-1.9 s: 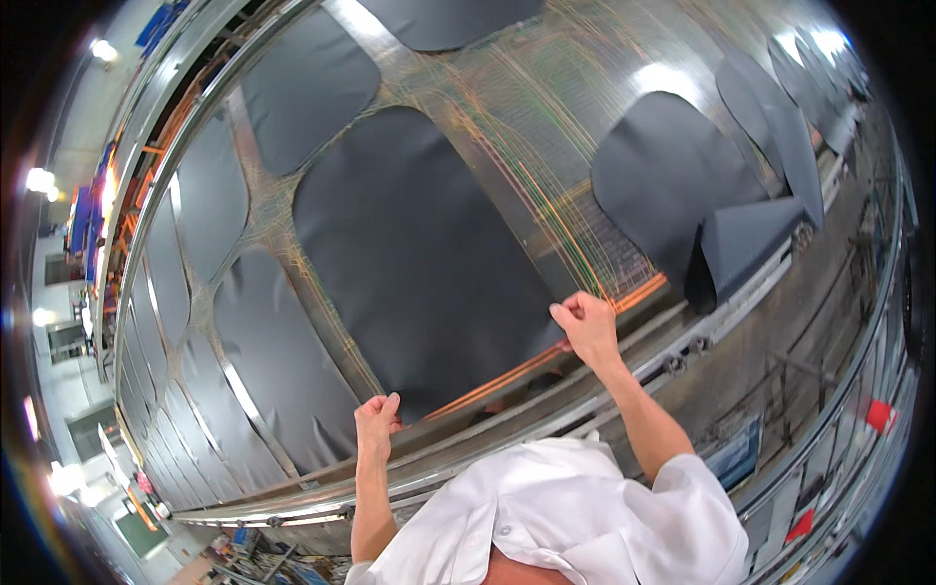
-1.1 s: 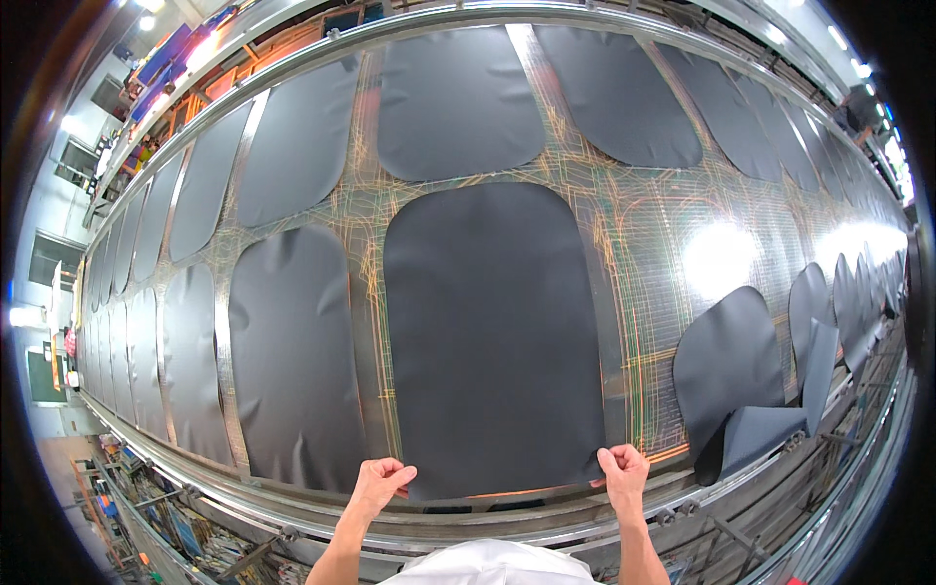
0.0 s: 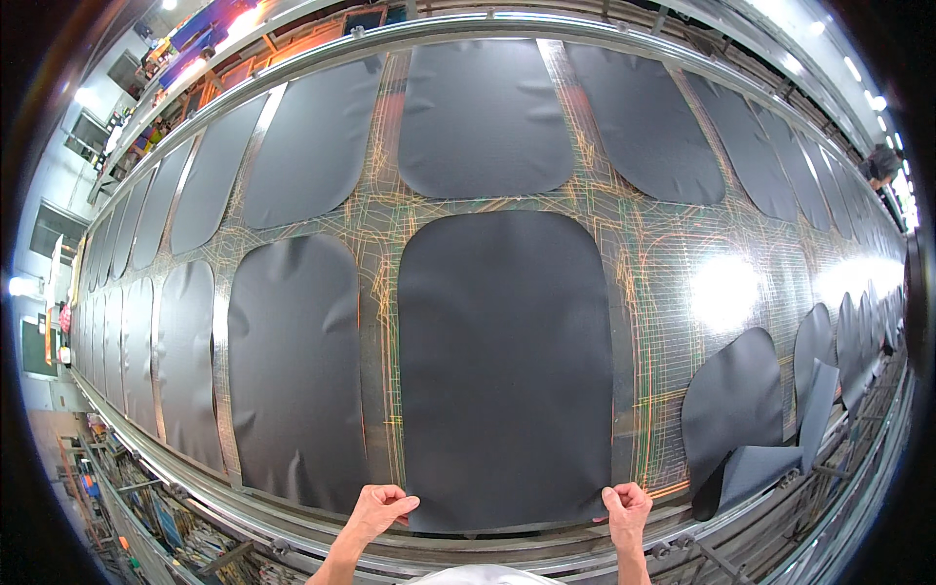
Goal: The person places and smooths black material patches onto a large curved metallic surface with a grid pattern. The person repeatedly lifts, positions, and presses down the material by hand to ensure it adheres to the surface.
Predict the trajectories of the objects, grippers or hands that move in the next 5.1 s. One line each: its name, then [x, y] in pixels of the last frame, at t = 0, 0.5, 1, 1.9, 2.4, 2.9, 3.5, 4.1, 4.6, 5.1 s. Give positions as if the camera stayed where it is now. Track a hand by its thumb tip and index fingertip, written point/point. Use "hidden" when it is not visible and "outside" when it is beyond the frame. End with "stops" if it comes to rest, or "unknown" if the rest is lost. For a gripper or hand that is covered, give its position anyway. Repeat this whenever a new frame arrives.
left hand: [416, 499]/[410, 508] [417, 501]/[410, 510] [417, 503]/[409, 512] [415, 504]/[407, 513] [418, 505]/[409, 515] [413, 500]/[406, 508] [411, 497]/[400, 510] [411, 496]/[400, 508] [515, 540]/[535, 518] [502, 353]/[501, 307]

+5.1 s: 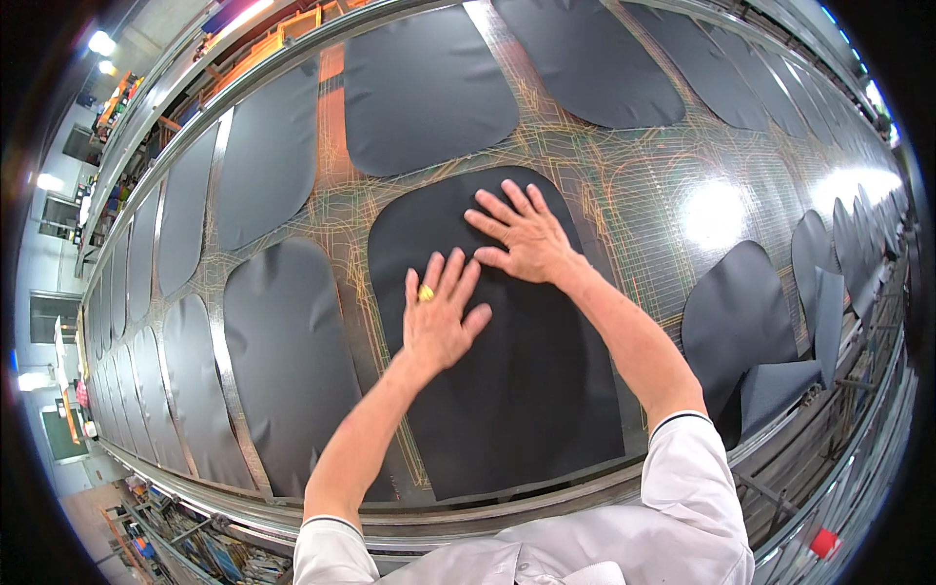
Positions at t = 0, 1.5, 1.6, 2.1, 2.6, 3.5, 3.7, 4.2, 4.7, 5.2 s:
black rounded material patch: [493, 329] [493, 329] [493, 329] [493, 329] [493, 329] [494, 327] [492, 328] [487, 309] outside [469, 212]
left hand: [484, 311]/[474, 265] [453, 429]/[424, 402] [453, 433]/[423, 404] [457, 439]/[427, 409] [409, 447]/[388, 429] [442, 462]/[449, 470] [439, 467]/[488, 483] [401, 420]/[421, 430] unknown
right hand: [481, 256]/[473, 212] [440, 385]/[419, 353] [419, 335]/[402, 298] [473, 208]/[486, 164] [612, 426]/[635, 399] [586, 400]/[586, 411] [588, 385]/[591, 395] [614, 359]/[621, 375] unknown

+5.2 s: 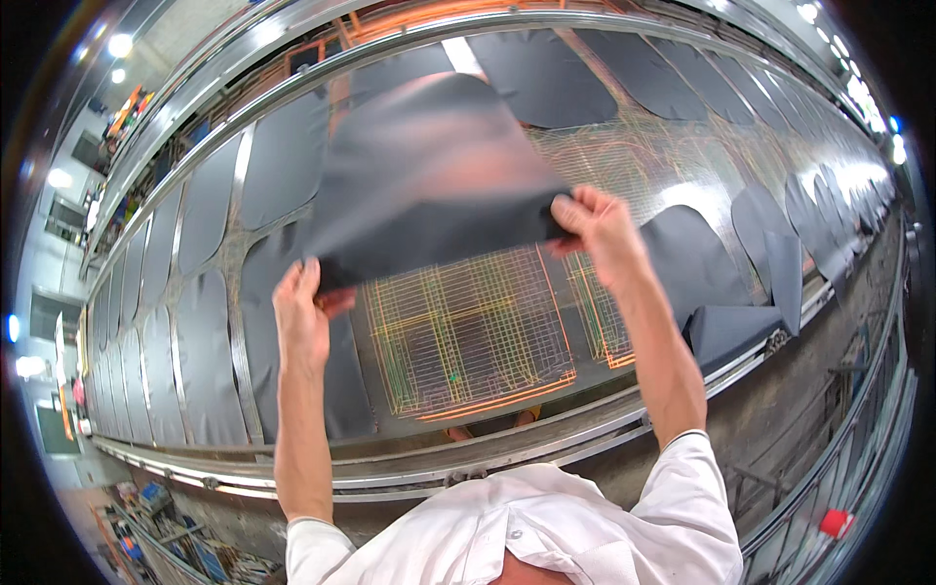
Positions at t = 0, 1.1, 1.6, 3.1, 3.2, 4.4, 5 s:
black rounded material patch: [433, 178] [456, 279] [457, 283] [465, 292] stops
left hand: [316, 258]/[327, 264] [396, 400]/[398, 408] [398, 408]/[399, 418] [413, 423]/[413, 434] stops
right hand: [555, 201]/[554, 213] [560, 356]/[558, 362] [560, 366]/[561, 373] [578, 381]/[583, 389] stops

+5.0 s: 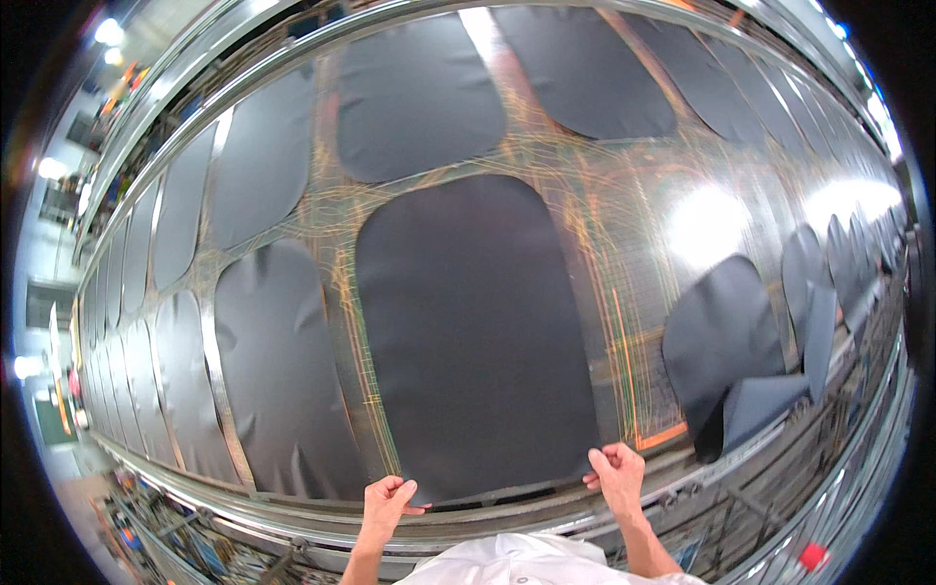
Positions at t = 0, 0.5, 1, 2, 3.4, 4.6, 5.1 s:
black rounded material patch: [727, 355] [727, 355] [727, 355] [727, 355] [727, 355] [754, 383] [785, 407]
left hand: [412, 485]/[411, 495] [401, 479]/[401, 487] [390, 477]/[389, 484] [509, 431]/[521, 392] [466, 465]/[458, 442] [712, 447]/[712, 453] [713, 484]/[697, 472]
right hand: [596, 453]/[598, 459] [587, 453]/[586, 462] [581, 454]/[581, 464] [489, 352]/[471, 323] [678, 472]/[684, 455] [818, 406]/[816, 397] [854, 413]/[851, 410]

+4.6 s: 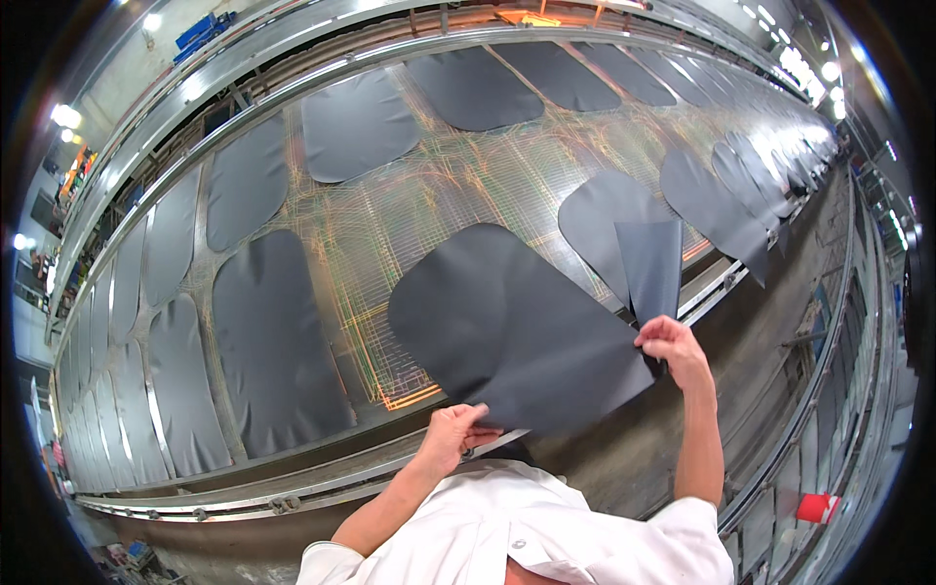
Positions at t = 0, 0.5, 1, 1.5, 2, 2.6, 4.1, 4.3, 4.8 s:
black rounded material patch: [512, 333] [516, 342] [462, 272] [356, 154] [402, 225] [415, 279] stops
left hand: [479, 406]/[489, 414] [464, 438]/[468, 434] [262, 384]/[274, 368] [220, 113]/[229, 113] [308, 275]/[314, 279] [356, 358]/[354, 367] [373, 396]/[367, 407] [376, 397]/[371, 410] [386, 401]/[385, 416]
right hand: [648, 341]/[645, 332] [644, 321]/[641, 319] [567, 108]/[559, 111] outside [494, 212]/[494, 220] [511, 319]/[513, 325] [524, 338]/[532, 349] [526, 340]/[534, 349] [536, 340]/[545, 349]

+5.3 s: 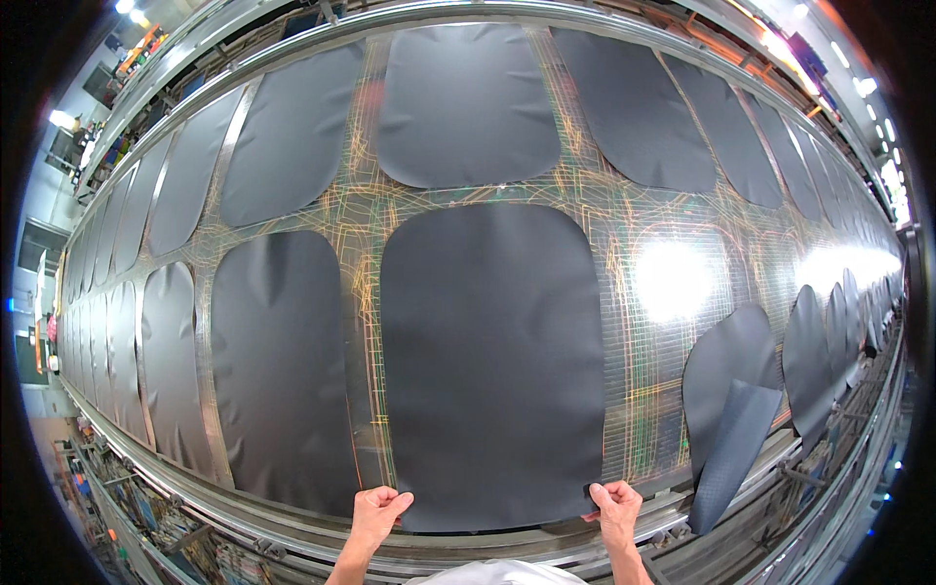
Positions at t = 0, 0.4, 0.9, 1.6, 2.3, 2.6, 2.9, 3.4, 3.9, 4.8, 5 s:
black rounded material patch: [493, 366] [492, 366] [493, 367] [493, 365] [493, 365] [494, 366] [489, 366] [489, 372] [477, 371] [490, 383] [492, 385]
left hand: [409, 495]/[404, 506] [409, 493]/[404, 504] [409, 492]/[404, 502] [410, 495]/[406, 506] [408, 495]/[404, 507] [410, 495]/[407, 507] [411, 492]/[406, 504] [407, 487]/[400, 498] [393, 485]/[383, 489] stops
right hand: [597, 485]/[599, 494] [596, 484]/[597, 494] [600, 396]/[604, 403] [572, 222]/[576, 220] [573, 221]/[573, 221] [572, 221]/[576, 220] [550, 269]/[557, 232] [673, 365]/[683, 340] [534, 506]/[552, 490] [586, 493]/[585, 498] [588, 497]/[589, 501]

